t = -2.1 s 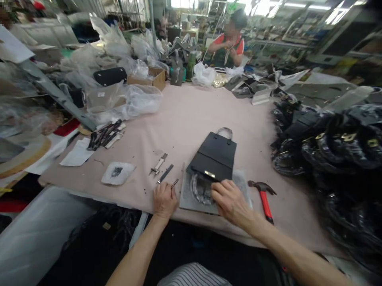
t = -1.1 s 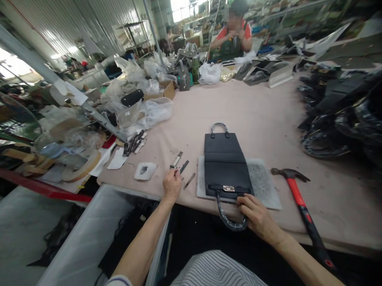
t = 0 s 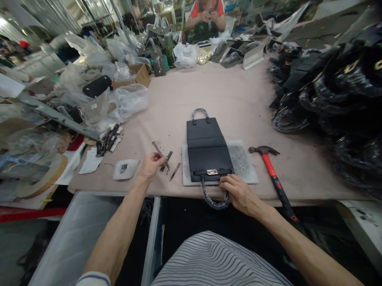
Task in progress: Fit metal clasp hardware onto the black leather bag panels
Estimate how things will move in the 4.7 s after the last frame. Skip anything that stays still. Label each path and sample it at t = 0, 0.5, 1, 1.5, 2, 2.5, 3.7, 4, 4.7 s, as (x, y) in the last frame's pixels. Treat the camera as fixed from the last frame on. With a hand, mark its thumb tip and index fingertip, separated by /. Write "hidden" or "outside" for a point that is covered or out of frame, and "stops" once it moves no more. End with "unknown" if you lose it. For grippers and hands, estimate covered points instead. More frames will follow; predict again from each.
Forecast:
red and black claw hammer: (273, 175) (273, 175) (273, 175) (273, 175) (273, 175) (273, 175) (271, 161) (237, 170) (242, 172)
pronged metal punch with pale wrap: (159, 152) (181, 166) (181, 170) (184, 170) (184, 172) (186, 172) (195, 168) (197, 169) (198, 172)
left hand: (167, 158)/(164, 157) (189, 170)/(187, 167) (191, 172)/(188, 169) (193, 173)/(191, 170) (193, 173)/(192, 171) (193, 173)/(193, 171) (196, 174)/(199, 171) stops
right hand: (231, 190)/(220, 191) (211, 179)/(209, 169) (211, 179)/(209, 169) (211, 180)/(209, 169) (211, 179)/(209, 169) (211, 179)/(209, 168) (266, 160)/(264, 169) (241, 175)/(252, 182) (241, 175)/(252, 184)

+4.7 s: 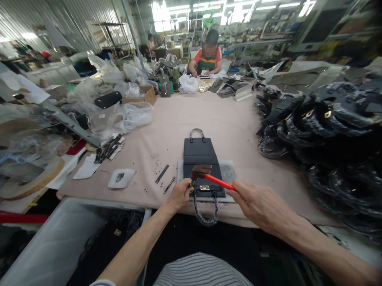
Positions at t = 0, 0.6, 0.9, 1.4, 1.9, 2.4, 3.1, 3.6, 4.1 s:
red and black claw hammer: (230, 187) (256, 183) (259, 189) stops
pronged metal punch with pale wrap: (192, 184) (189, 178) (179, 175) (180, 179) (189, 172) (206, 174) (207, 177) (208, 178) (210, 178)
left hand: (190, 186)/(194, 184) (192, 185)/(193, 181) (187, 181)/(188, 179) (189, 182)/(189, 180) (199, 177)/(198, 174) (214, 179)/(214, 177) (216, 182)/(215, 179) (217, 182)/(216, 180) (217, 183)/(218, 180)
right hand: (227, 187)/(237, 196) (236, 182)/(239, 173) (205, 192)/(209, 177) (205, 192)/(209, 177) (222, 187)/(220, 176) (230, 193)/(223, 191) (228, 194)/(219, 191) stops

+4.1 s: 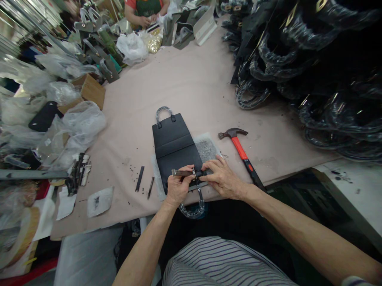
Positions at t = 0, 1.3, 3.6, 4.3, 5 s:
pronged metal punch with pale wrap: (184, 172) (193, 168) (179, 164) (121, 183) (121, 184)
left hand: (193, 175)/(193, 172) (195, 175)/(198, 172) (188, 171)/(191, 167) (124, 188)/(123, 194) (173, 186)/(176, 186)
right hand: (210, 181)/(198, 181) (241, 153)/(241, 160) (200, 177)/(192, 167) (202, 177)/(194, 170) (195, 178)/(194, 178)

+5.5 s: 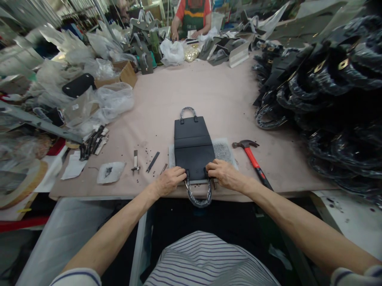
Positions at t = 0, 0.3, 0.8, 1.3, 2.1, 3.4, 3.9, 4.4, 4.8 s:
flat dark metal chisel punch: (153, 162) (153, 162) (153, 162) (154, 158) (182, 160) (186, 166) (191, 168) stops
left hand: (180, 178)/(186, 179) (181, 180)/(189, 178) (160, 171)/(162, 169) (153, 166)/(153, 165) (187, 165)/(184, 159) (191, 169)/(190, 167) (193, 171)/(195, 169) stops
right hand: (215, 173)/(212, 178) (216, 177)/(208, 180) (208, 166)/(206, 168) (208, 166)/(207, 169) (209, 164)/(208, 168) (209, 165)/(208, 168) (208, 165)/(208, 168) (253, 168)/(257, 164) (248, 162)/(250, 170)

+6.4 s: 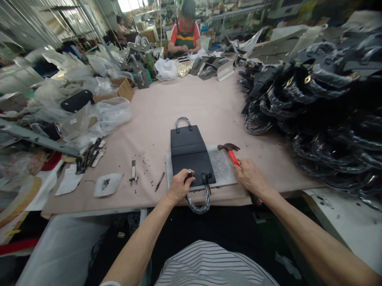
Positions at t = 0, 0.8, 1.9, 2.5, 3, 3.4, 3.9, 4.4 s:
red and black claw hammer: (239, 167) (239, 167) (239, 167) (239, 167) (239, 167) (239, 167) (239, 169) (251, 163)
right hand: (234, 165)/(234, 164) (202, 180)/(199, 167) (202, 181)/(199, 166) (203, 180)/(199, 166) (202, 180)/(199, 166) (202, 180)/(199, 166) (240, 179)/(241, 175) (243, 173)/(247, 178)

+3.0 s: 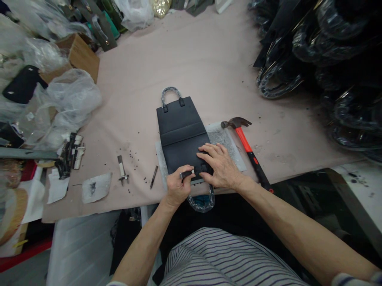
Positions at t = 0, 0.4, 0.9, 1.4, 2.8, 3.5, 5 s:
red and black claw hammer: (248, 149) (248, 149) (247, 150) (273, 153) hidden (256, 151) (256, 151)
flat dark metal chisel punch: (187, 173) (187, 170) (191, 167) (192, 165) hidden (184, 164) (134, 162)
right hand: (202, 173)/(197, 156) (202, 173)/(197, 157) (249, 165)/(251, 159) (264, 180)/(268, 181) unknown

